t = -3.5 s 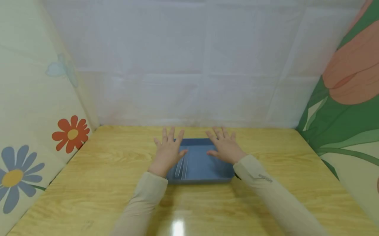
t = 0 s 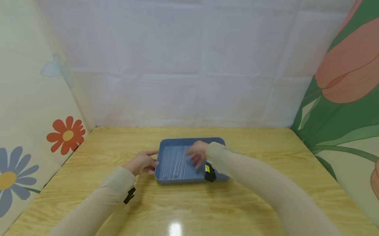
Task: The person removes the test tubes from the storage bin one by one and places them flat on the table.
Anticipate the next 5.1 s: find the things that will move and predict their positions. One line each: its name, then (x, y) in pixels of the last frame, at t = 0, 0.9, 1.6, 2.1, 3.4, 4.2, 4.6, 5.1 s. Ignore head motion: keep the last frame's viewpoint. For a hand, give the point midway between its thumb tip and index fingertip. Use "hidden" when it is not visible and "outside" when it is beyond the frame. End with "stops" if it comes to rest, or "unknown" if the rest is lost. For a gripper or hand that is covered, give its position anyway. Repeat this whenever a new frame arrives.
clear glass test tube: (184, 163) (182, 163) (188, 163) (193, 160) (204, 155) (211, 152) (213, 151) (220, 151)
right hand: (181, 152) (177, 157) (180, 159) (183, 155) (194, 144) (201, 139) (204, 138) (211, 139)

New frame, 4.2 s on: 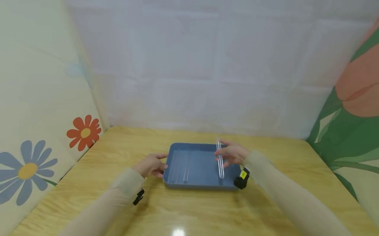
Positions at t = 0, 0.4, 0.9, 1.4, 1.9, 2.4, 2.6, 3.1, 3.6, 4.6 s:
clear glass test tube: (220, 158) (222, 158) (230, 158) (237, 157) (247, 158) (251, 158) (254, 159) (263, 162) (273, 164) (279, 166)
right hand: (211, 144) (214, 144) (221, 145) (227, 144) (236, 145) (240, 146) (243, 147) (253, 150) (262, 152) (269, 154)

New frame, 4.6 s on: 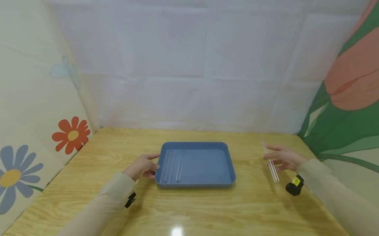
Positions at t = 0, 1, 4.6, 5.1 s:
clear glass test tube: (270, 162) (279, 162) hidden (286, 166)
right hand: (260, 151) (269, 152) unknown

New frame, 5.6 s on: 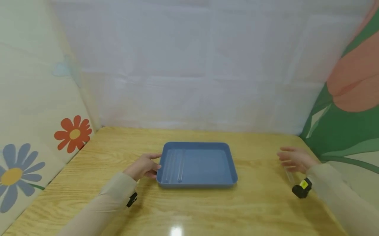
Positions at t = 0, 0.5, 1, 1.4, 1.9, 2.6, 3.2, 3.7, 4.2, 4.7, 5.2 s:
right hand: (275, 151) (267, 152) (254, 150) (244, 147) (231, 149) (217, 151) (205, 153) (199, 154) (193, 154) (188, 154) (185, 154)

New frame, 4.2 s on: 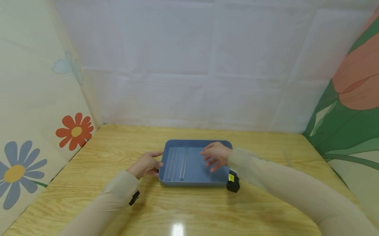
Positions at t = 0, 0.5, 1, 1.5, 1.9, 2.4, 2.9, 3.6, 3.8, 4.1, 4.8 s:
clear glass test tube: (184, 164) (184, 164) (184, 164) (184, 164) (184, 164) (184, 165) (188, 164) (191, 164) (194, 161) (197, 161) (202, 158)
right hand: (194, 152) (190, 152) (186, 152) (181, 153) (179, 153) (179, 154) (179, 159) (180, 156) (182, 155) (186, 151) (190, 149)

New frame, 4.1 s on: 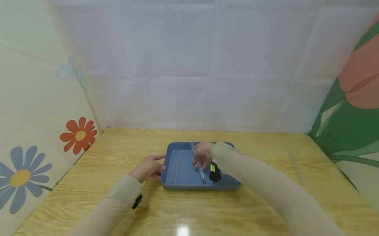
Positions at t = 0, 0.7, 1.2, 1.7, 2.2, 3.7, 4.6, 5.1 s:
clear glass test tube: (198, 163) (204, 161) (211, 160) (221, 160) (227, 161) (241, 163) (251, 164) (256, 164)
right hand: (187, 153) (192, 152) (200, 149) (209, 149) (215, 150) (230, 152) (239, 153) (243, 152)

